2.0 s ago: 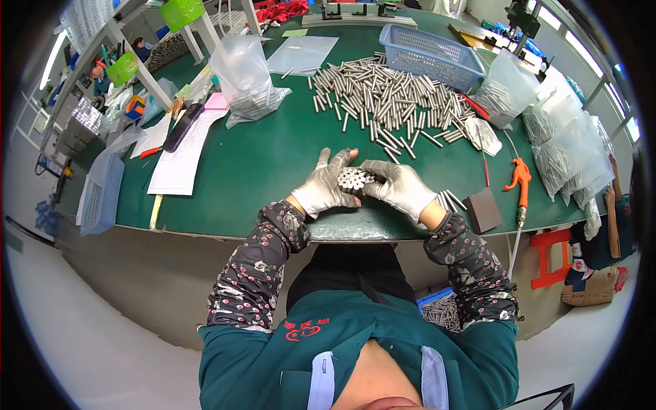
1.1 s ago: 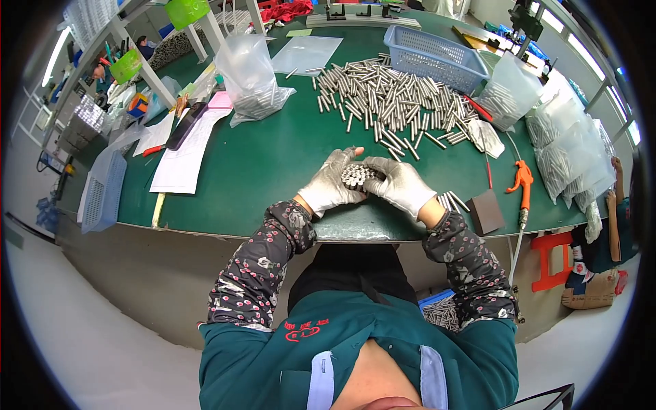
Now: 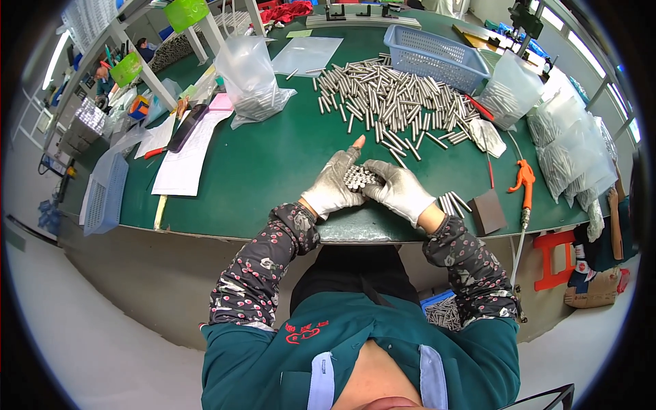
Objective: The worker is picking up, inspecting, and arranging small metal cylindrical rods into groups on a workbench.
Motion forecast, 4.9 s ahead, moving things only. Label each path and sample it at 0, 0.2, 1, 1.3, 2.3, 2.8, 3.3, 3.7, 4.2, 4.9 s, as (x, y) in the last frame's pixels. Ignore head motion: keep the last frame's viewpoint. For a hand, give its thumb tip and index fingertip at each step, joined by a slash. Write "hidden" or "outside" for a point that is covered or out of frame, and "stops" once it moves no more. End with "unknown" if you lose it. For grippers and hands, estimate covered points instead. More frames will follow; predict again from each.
left hand: (367, 202)/(360, 143) (367, 203)/(361, 141) (370, 203)/(359, 141) (371, 201)/(363, 142) (370, 202)/(372, 152) (362, 201)/(353, 136) (370, 201)/(357, 134) (369, 202)/(365, 148) (367, 200)/(360, 142) (361, 197)/(353, 130)
right hand: (363, 188)/(364, 166) (364, 190)/(365, 167) (364, 191)/(366, 168) (372, 178)/(373, 161) (363, 174)/(362, 167) (433, 199)/(428, 195) (363, 173)/(358, 166) (363, 165)/(363, 162) (366, 164)/(364, 157) (428, 203)/(423, 198)

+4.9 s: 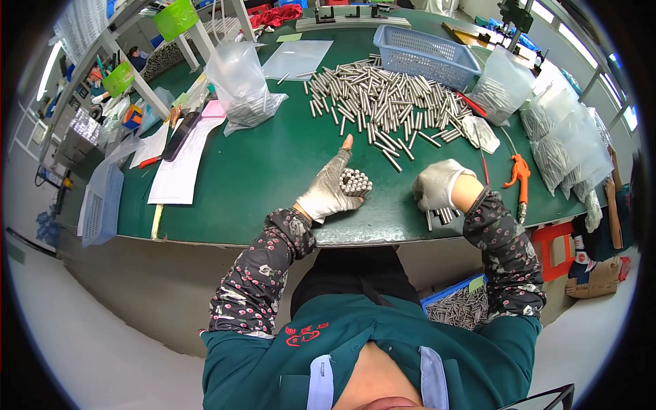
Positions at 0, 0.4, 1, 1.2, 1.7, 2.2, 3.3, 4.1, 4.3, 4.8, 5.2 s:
bundle of metal rods: (355, 182) (349, 184) (355, 184) (351, 187) (355, 182) (350, 180) (342, 184) (345, 179) (347, 180) (342, 183) (349, 180)
right hand: (423, 203)/(418, 198) (352, 174)/(346, 166) (355, 168)/(354, 160) (347, 175)/(351, 164) (418, 198)/(414, 193) (354, 192)/(355, 170) (345, 197)/(350, 172) (350, 188)/(354, 168) (356, 175)/(353, 165) (353, 167)/(352, 162) (362, 159)/(361, 154)

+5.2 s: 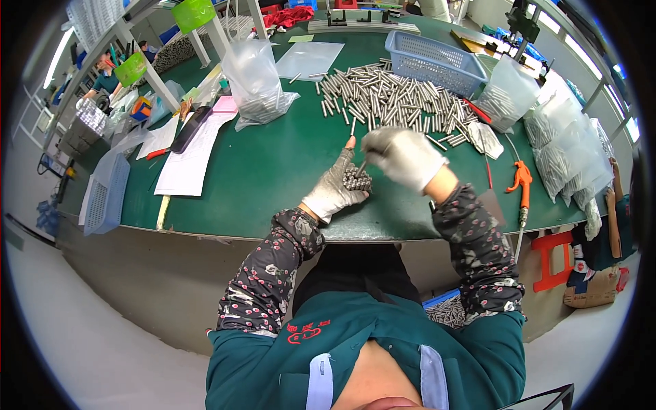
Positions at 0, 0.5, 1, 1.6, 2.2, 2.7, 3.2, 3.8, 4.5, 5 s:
single metal rod: (362, 168) (429, 218) hidden hidden hidden hidden hidden hidden hidden hidden
left hand: (368, 200)/(352, 142) (363, 201)/(348, 142) (368, 198)/(351, 139) (364, 196)/(349, 138) (364, 204)/(350, 143) (366, 202)/(351, 141) (367, 200)/(364, 162) (365, 201)/(364, 167) (365, 197)/(362, 168) (365, 200)/(366, 176)
right hand: (372, 158)/(371, 154) (403, 184)/(398, 182) (354, 180)/(348, 175) (364, 161)/(361, 158) (361, 188)/(359, 170) (355, 182)/(351, 174) (362, 176)/(358, 169) (386, 167)/(382, 157) (356, 183)/(354, 177) (357, 183)/(354, 178)

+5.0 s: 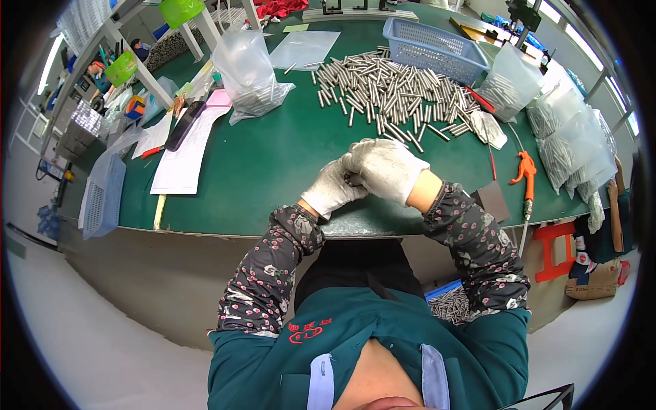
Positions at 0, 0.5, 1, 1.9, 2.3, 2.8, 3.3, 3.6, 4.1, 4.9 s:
single metal rod: hidden (431, 216) (396, 215) hidden hidden hidden hidden hidden hidden hidden
left hand: (366, 192)/(367, 167) (367, 196)/(364, 155) (367, 193)/(353, 140) (363, 192)/(346, 139) (365, 192)/(347, 139) (362, 197)/(347, 145) (360, 198)/(357, 162) (358, 195)/(356, 161) (368, 196)/(359, 151) (366, 192)/(353, 153)
right hand: (357, 175)/(354, 171) (431, 195)/(428, 194) (357, 183)/(356, 158) (442, 190)/(445, 191) (457, 189)/(459, 189) (351, 185)/(355, 160) (351, 181)/(355, 159) (351, 175)/(351, 157) (353, 181)/(352, 163) (346, 169)/(347, 166)

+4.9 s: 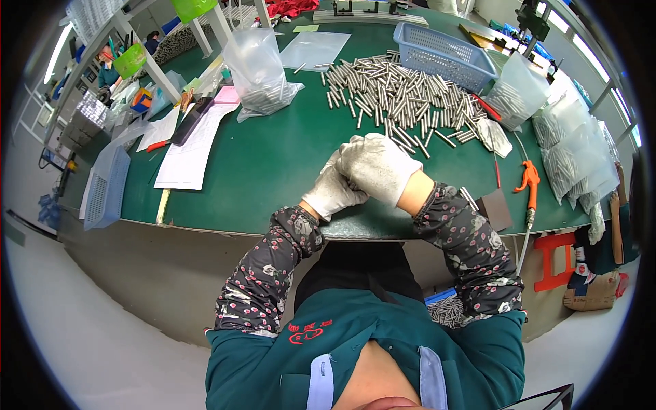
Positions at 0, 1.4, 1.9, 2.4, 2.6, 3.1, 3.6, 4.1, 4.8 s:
single metal rod: hidden hidden hidden hidden (400, 204) (434, 221) stops
left hand: (371, 195)/(360, 156) (369, 199)/(364, 168) (372, 194)/(361, 151) (369, 195)/(367, 168) (367, 200)/(364, 165) (359, 201)/(355, 158) (364, 200)/(357, 154) (363, 204)/(362, 162) (365, 196)/(361, 156)
right hand: (353, 171)/(354, 168) (372, 174)/(371, 168) (356, 171)/(358, 167) (358, 166)/(364, 160) (404, 188)/(403, 183) (376, 186)/(375, 171) (352, 178)/(355, 166) (351, 185)/(355, 171) (363, 182)/(365, 166)

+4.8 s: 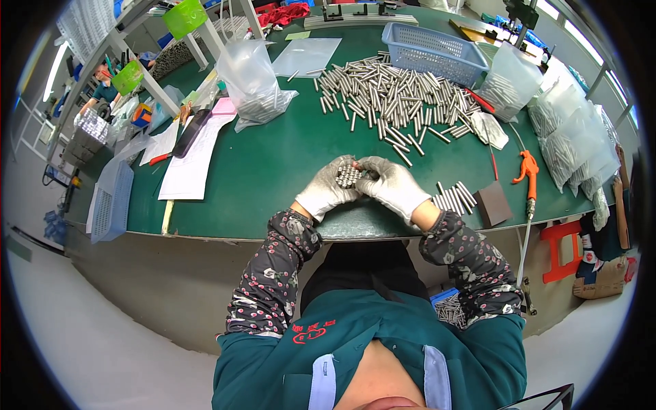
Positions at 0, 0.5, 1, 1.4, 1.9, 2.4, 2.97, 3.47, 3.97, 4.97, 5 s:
thin red-handled file: (493, 155) (493, 155) (492, 148) (500, 141) (382, 170) (373, 170) (376, 157) (386, 149) (375, 156) (370, 181) (372, 179)
left hand: (361, 197)/(356, 158) (364, 197)/(361, 166) (355, 199)/(351, 163) (363, 199)/(360, 167) (362, 199)/(359, 167) (363, 201)/(361, 167) (364, 202)/(363, 174) stops
right hand: (358, 184)/(360, 168) (492, 189)/(496, 175) (489, 156)/(495, 157) (497, 146)/(497, 144) (391, 165)/(395, 166) (385, 168)/(392, 164) (387, 158)/(396, 152) (389, 153)/(398, 148) (383, 155)/(388, 150) (390, 165)/(396, 160) (392, 165)/(398, 161)

